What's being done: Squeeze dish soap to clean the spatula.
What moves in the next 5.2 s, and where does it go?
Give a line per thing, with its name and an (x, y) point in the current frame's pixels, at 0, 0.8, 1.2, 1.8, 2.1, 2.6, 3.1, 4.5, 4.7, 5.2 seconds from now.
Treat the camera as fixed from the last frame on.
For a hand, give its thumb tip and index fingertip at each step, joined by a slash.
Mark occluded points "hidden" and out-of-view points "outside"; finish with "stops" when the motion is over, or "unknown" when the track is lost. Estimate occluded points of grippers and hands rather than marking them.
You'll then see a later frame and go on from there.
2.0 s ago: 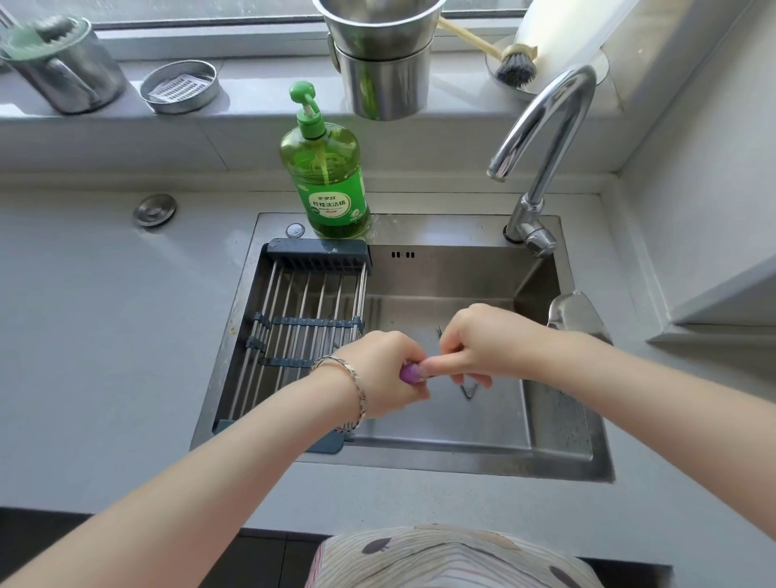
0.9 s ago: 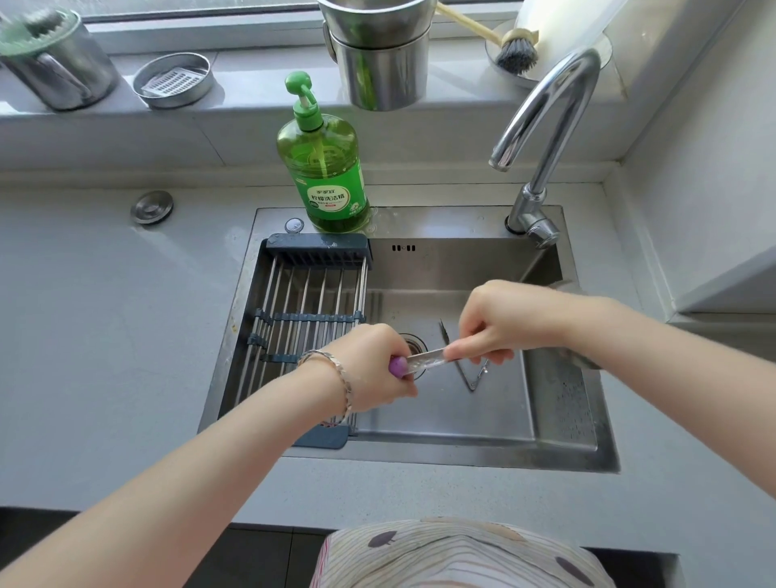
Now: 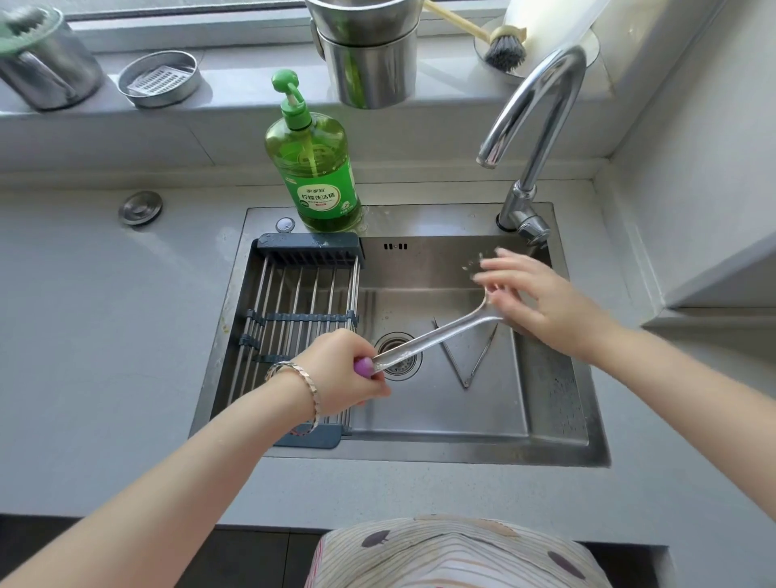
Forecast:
steel spatula with purple handle: (410, 348) (419, 336) (420, 335) (426, 318) (408, 315) (326, 277) (295, 244) (313, 237) (320, 251) (329, 277)
left hand: (386, 379)/(371, 383) (417, 374)/(405, 381) (422, 376)/(407, 383) (430, 372)/(430, 358) (354, 256)/(377, 282) (273, 248)/(273, 237) (251, 214)/(260, 201) (244, 219)/(250, 211) (253, 226)/(264, 221) (310, 271)/(304, 270)
right hand: (485, 293)/(472, 282) (431, 346)/(428, 314) (444, 321)/(442, 299) (412, 304)/(412, 289) (392, 312)/(375, 305) (338, 141)/(337, 167) (272, 78)/(276, 93) (339, 245)/(355, 253) (356, 225)/(394, 277) (408, 328)/(421, 269)

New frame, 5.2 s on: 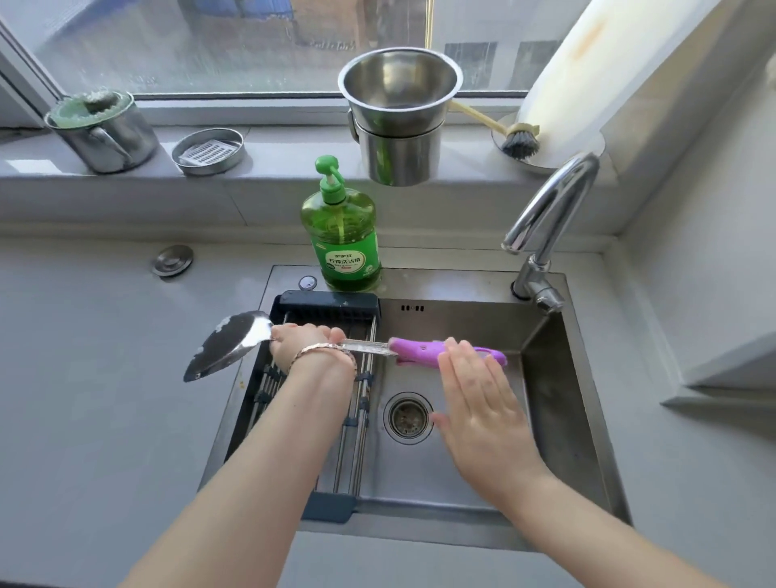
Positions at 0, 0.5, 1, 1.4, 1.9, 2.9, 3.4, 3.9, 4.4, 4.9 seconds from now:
steel spatula with purple handle: (358, 347) (375, 353) (382, 368) (379, 378) (387, 387) (395, 381) (380, 377) (388, 378) (378, 383) (379, 385)
right hand: (434, 404)/(449, 346) (434, 390)/(449, 337) (408, 392)/(457, 362) (421, 414)/(440, 384) (419, 407)/(460, 430) (485, 378)/(490, 423) (475, 399)/(508, 373) (411, 427)/(452, 376) (463, 401)/(475, 370) (479, 401)/(460, 376)

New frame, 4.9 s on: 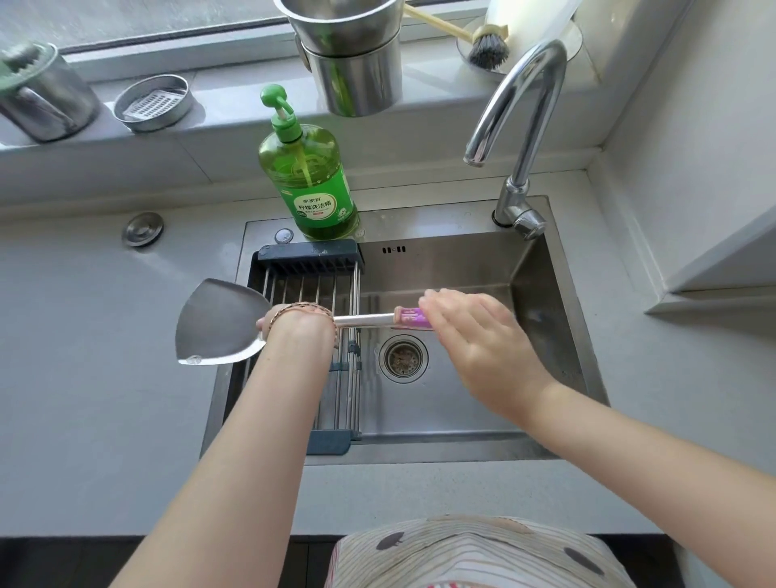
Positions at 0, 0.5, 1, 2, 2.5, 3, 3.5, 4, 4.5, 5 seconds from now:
steel spatula with purple handle: (354, 320) (347, 328) (349, 326) (379, 321) (361, 319) (361, 331) (362, 346) (360, 344) (352, 328) (300, 269)
left hand: (315, 332)/(318, 328) (311, 342)/(308, 340) (313, 339)/(315, 333) (348, 353)/(380, 342) (335, 321)/(331, 319) (323, 322)/(302, 332) (298, 330)/(304, 340) (290, 318)/(305, 335) (269, 304)/(295, 322) (365, 273)/(350, 272)
right hand: (452, 321)/(432, 300) (451, 345)/(453, 306) (418, 350)/(418, 312) (422, 359)/(430, 309) (445, 315)/(475, 266) (471, 269)/(496, 300) (453, 312)/(473, 357) (447, 316)/(473, 370) (458, 296)/(475, 348) (401, 288)/(403, 337)

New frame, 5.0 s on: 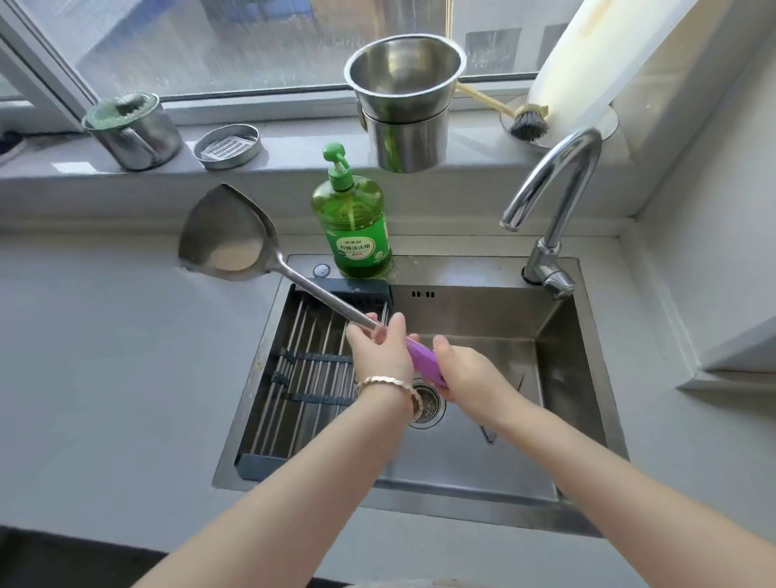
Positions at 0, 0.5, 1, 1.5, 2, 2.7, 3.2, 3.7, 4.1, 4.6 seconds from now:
steel spatula with purple handle: (339, 306) (333, 348) (337, 321) (345, 312) (346, 307) (392, 319) (438, 319) (422, 354) (440, 357) (420, 363)
left hand: (398, 314)/(384, 313) (341, 359)/(315, 374) (330, 325)/(317, 317) (335, 315)/(326, 308) (335, 312)/(327, 306) (373, 336)/(366, 342) (397, 337)/(386, 342) (427, 395)/(406, 393) (421, 415)/(402, 414) (415, 405)/(393, 409)
right hand: (431, 333)/(428, 380) (430, 286)/(424, 309) (338, 150)/(346, 183) (329, 155)/(328, 160) (325, 154)/(327, 164) (375, 324)/(391, 299) (368, 404)/(392, 328) (412, 370)/(437, 315) (381, 445)/(398, 363) (423, 361)/(447, 323)

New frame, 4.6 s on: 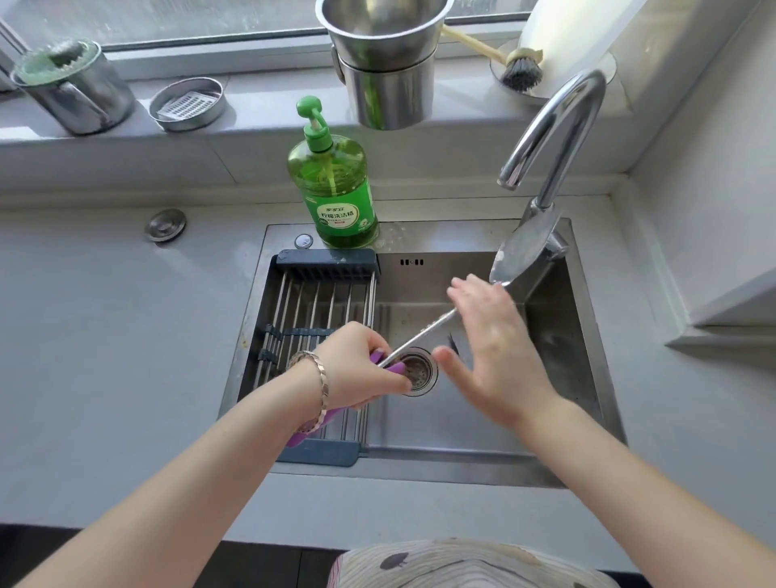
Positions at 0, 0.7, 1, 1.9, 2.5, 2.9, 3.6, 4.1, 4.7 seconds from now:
steel spatula with purple handle: (416, 338) (427, 320) (434, 324) (382, 354) (359, 373) (366, 369) (364, 373) (379, 388) (369, 389)
left hand: (412, 382)/(389, 387) (364, 358)/(367, 345) (385, 336)/(378, 332) (366, 355)/(338, 365) (397, 371)/(345, 386) (411, 366)/(363, 376) (417, 379)/(365, 378) (415, 395)/(357, 389) (410, 396)/(352, 395)
right hand: (421, 337)/(442, 295) (386, 372)/(407, 303) (383, 375)/(401, 304) (537, 332)/(514, 305) (482, 391)/(490, 355) (440, 427)/(462, 374) (452, 387)/(440, 342) (480, 386)/(506, 392) (456, 457)/(438, 372)

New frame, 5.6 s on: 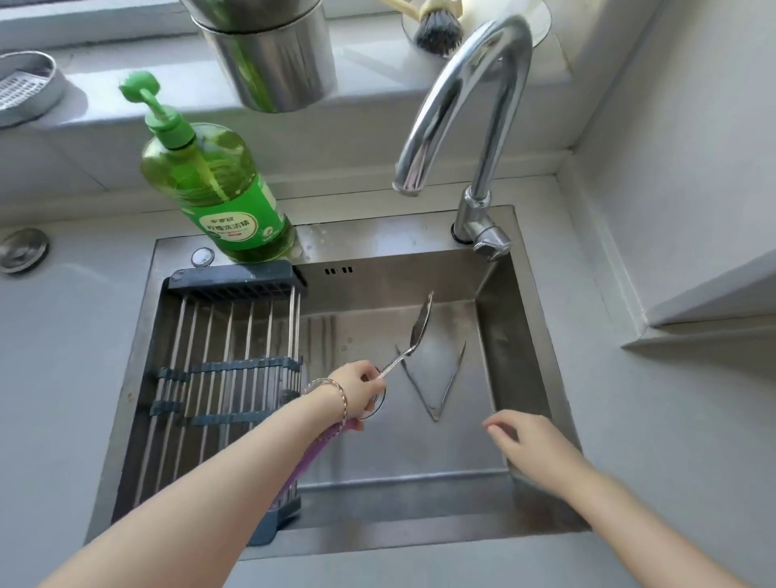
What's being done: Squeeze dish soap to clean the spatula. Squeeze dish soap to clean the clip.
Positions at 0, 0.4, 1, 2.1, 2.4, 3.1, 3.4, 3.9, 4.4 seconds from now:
steel spatula with purple handle: (370, 384) (383, 381) (369, 392) (362, 386) (352, 384) stops
small steel tongs (clip): (433, 383) (433, 383) (436, 394) (421, 401) (397, 359) (187, 307) (187, 290) (186, 288) (165, 290)
left hand: (377, 381)/(376, 389) (381, 386)/(385, 392) (370, 392)/(364, 384) (369, 395)/(377, 390) (421, 372)/(419, 385) (215, 301)/(228, 301) (212, 287)/(224, 287) (213, 285)/(226, 287) (196, 282)/(208, 292)
right hand: (489, 424)/(477, 422) (470, 397)/(453, 383) (437, 419)/(451, 409) (428, 413)/(431, 419) (389, 392)/(397, 391) (137, 114)/(192, 174) (128, 93)/(134, 116) (137, 98)/(138, 113) (168, 126)/(139, 158)

